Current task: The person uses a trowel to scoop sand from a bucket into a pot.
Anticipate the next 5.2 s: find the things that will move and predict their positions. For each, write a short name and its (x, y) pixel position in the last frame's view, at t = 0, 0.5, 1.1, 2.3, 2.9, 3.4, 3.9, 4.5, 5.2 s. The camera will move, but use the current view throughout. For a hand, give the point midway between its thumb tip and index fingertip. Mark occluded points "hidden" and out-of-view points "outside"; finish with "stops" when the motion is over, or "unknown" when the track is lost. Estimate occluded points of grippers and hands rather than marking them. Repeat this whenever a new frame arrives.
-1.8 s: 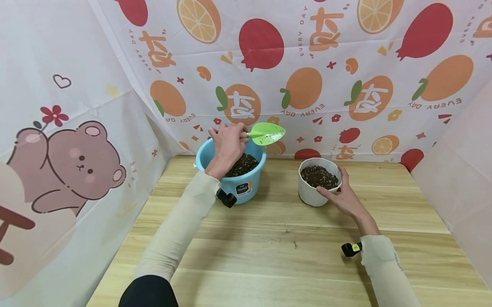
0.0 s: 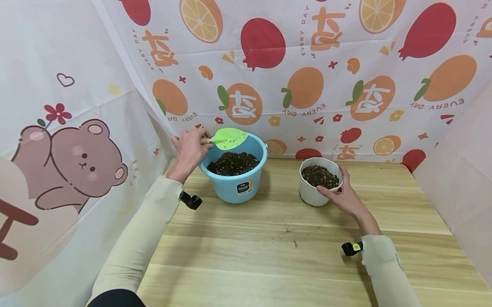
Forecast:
green trowel: (224, 139) (224, 142) (225, 147) (226, 152) (227, 155) (227, 157) (229, 159) stops
left hand: (197, 140) (197, 143) (199, 146) (197, 148) (198, 149) (200, 151) (202, 152) (205, 154) (205, 156)

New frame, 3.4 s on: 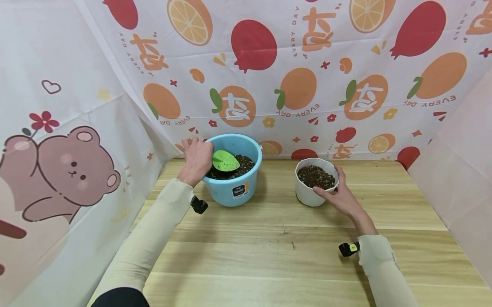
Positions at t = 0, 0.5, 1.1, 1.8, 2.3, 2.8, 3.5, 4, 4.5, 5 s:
green trowel: (221, 160) (224, 162) (226, 163) (226, 164) (228, 164) (229, 165) stops
left hand: (193, 155) (195, 156) (199, 157) (199, 160) (201, 159) (203, 158) (208, 159) stops

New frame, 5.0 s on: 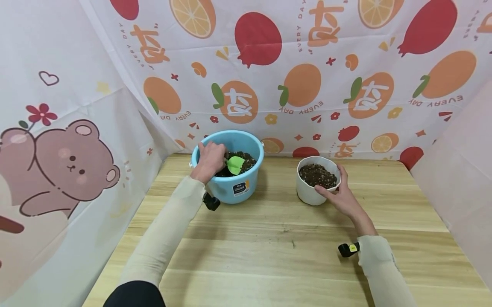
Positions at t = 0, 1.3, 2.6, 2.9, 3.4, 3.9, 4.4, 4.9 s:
green trowel: (233, 164) (232, 163) (226, 161) (225, 160) (225, 159) (223, 157) (223, 154) (221, 151)
left hand: (208, 159) (213, 159) (206, 159) (204, 158) (204, 157) (201, 156) (200, 153) (198, 149)

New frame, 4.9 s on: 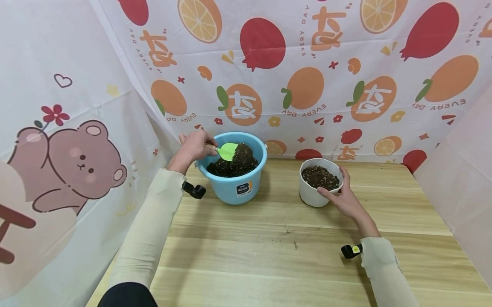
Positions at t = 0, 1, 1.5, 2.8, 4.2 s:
green trowel: (225, 152) (230, 147) (237, 146) (265, 148) (291, 157)
left hand: (203, 150) (208, 146) (215, 145) (242, 146) (270, 154)

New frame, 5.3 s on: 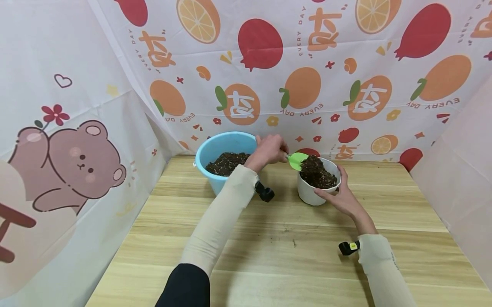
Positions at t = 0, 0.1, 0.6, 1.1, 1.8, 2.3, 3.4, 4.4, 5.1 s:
green trowel: (296, 160) (296, 160) (298, 162) (300, 163) (300, 164) (302, 164) (304, 164) stops

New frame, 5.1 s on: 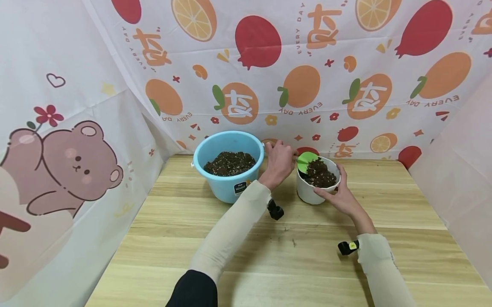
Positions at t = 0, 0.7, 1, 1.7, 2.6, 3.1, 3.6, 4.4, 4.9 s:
green trowel: (305, 161) (307, 159) (309, 158) (307, 156) (304, 158) (305, 157) (304, 157) (304, 149) (296, 144)
left hand: (283, 154) (286, 155) (285, 152) (282, 149) (279, 150) (279, 149) (279, 150) (279, 144) (270, 139)

